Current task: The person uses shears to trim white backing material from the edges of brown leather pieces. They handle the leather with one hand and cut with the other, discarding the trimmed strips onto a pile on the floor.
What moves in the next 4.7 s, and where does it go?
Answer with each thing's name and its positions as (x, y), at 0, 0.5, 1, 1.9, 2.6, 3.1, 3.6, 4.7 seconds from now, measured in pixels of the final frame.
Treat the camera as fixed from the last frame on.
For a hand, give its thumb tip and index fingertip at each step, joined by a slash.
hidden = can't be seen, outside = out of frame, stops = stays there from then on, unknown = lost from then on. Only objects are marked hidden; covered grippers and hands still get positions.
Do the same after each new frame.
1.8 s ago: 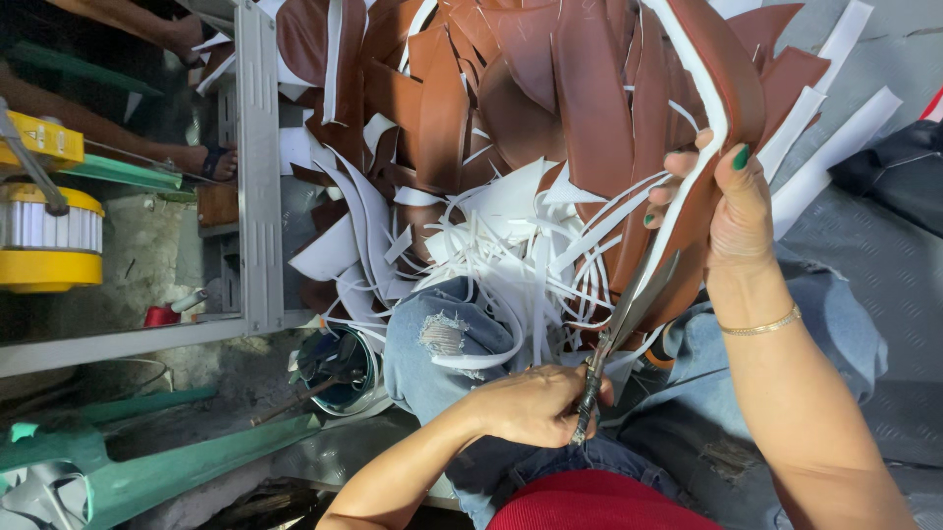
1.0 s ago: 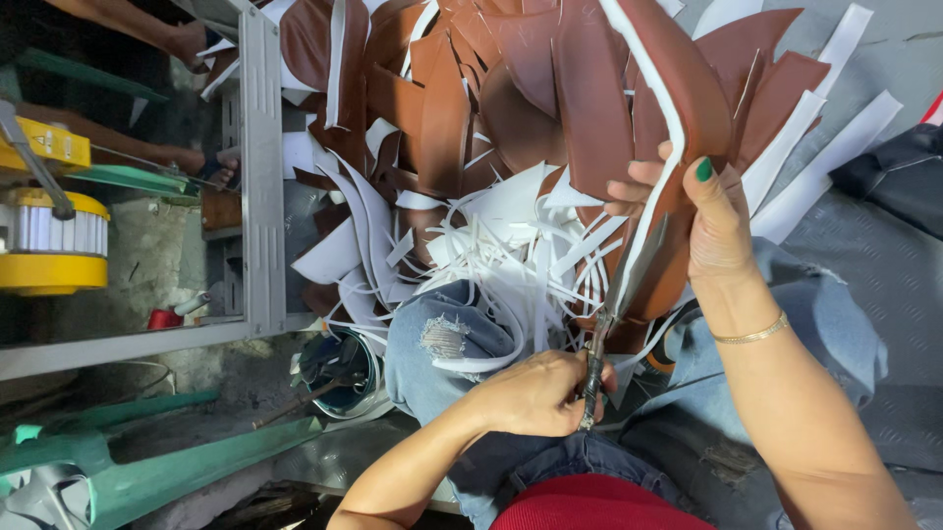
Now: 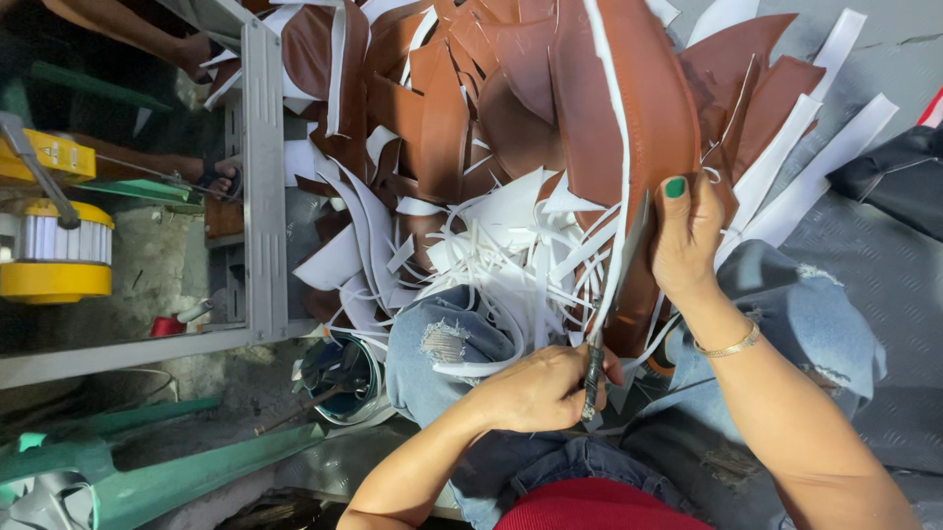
metal shears: (601, 321) (612, 308) (614, 308) (617, 320) (612, 306) (591, 289) (617, 306) (597, 317)
long brown leather strip with white backing: (656, 177) (642, 190) (635, 197) (654, 184) (630, 197) (606, 202) (642, 215) (610, 239)
left hand: (591, 396)/(607, 385) (602, 419)/(626, 412) (616, 417)/(638, 414) (605, 427)/(634, 427) (599, 418)/(636, 419) (591, 399)/(624, 392) (603, 423)/(636, 415) (634, 424)/(653, 423)
right hand: (674, 183)/(660, 186) (657, 192)/(637, 173) (647, 196)/(629, 197) (657, 178)/(662, 186) (645, 190)/(630, 166) (620, 209)/(614, 204) (651, 179)/(644, 195) (627, 202)/(610, 223)

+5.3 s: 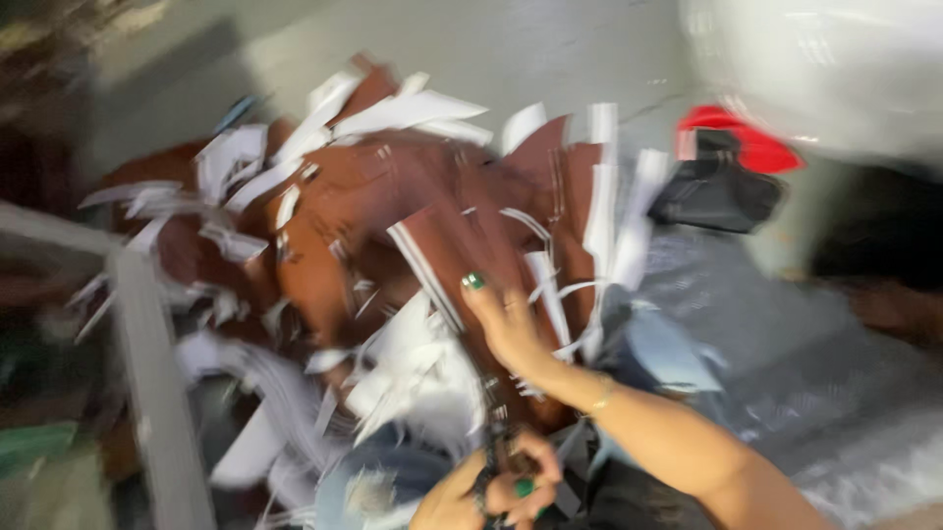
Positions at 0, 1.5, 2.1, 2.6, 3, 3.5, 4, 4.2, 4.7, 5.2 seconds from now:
metal shears: (492, 405) (455, 364) (406, 361) (393, 357) (393, 349) (399, 325) (414, 327) (412, 327) (282, 339) (366, 329)
long brown leather strip with white backing: (474, 324) (472, 331) (472, 351) (467, 355) (473, 348) (486, 329) (492, 334) (489, 337) (530, 323) (525, 334)
thin white backing trimming: hidden hidden hidden hidden hidden (364, 319) (394, 325) (390, 324) (212, 373) hidden
left hand: (530, 485)/(550, 467) (496, 454)/(526, 437) (451, 448)/(486, 423) (441, 433)/(472, 414) (444, 417)/(472, 400) (442, 401)/(475, 384) (448, 414)/(487, 392) (450, 405)/(488, 385) (331, 327)/(352, 319) (359, 349)/(373, 346)
right hand: (471, 283)/(466, 305) (462, 309)/(466, 317) (448, 332)/(454, 336) (445, 335)/(434, 331) (452, 326)/(453, 333) (468, 306)/(462, 305) (476, 309)/(464, 303) (473, 309)/(460, 305) (513, 291)/(504, 292) (511, 272)/(508, 283)

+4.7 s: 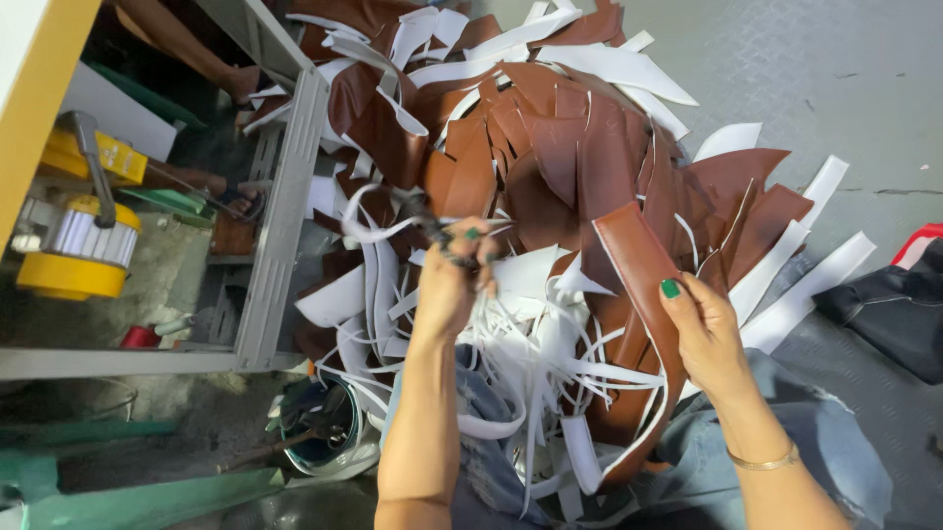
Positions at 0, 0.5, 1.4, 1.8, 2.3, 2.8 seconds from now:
metal shears: (430, 228) (494, 256) (448, 297) (469, 292) stops
long brown leather strip with white backing: (662, 331) (639, 340) outside outside outside (664, 232)
left hand: (479, 240)/(497, 241) (479, 272)/(493, 276) (451, 284)/(464, 280) (485, 278)/(499, 274) (481, 275)/(497, 273) (490, 289)/(495, 285)
right hand: (663, 292)/(647, 289) (680, 273)/(663, 283) outside outside outside (701, 76)/(749, 37)

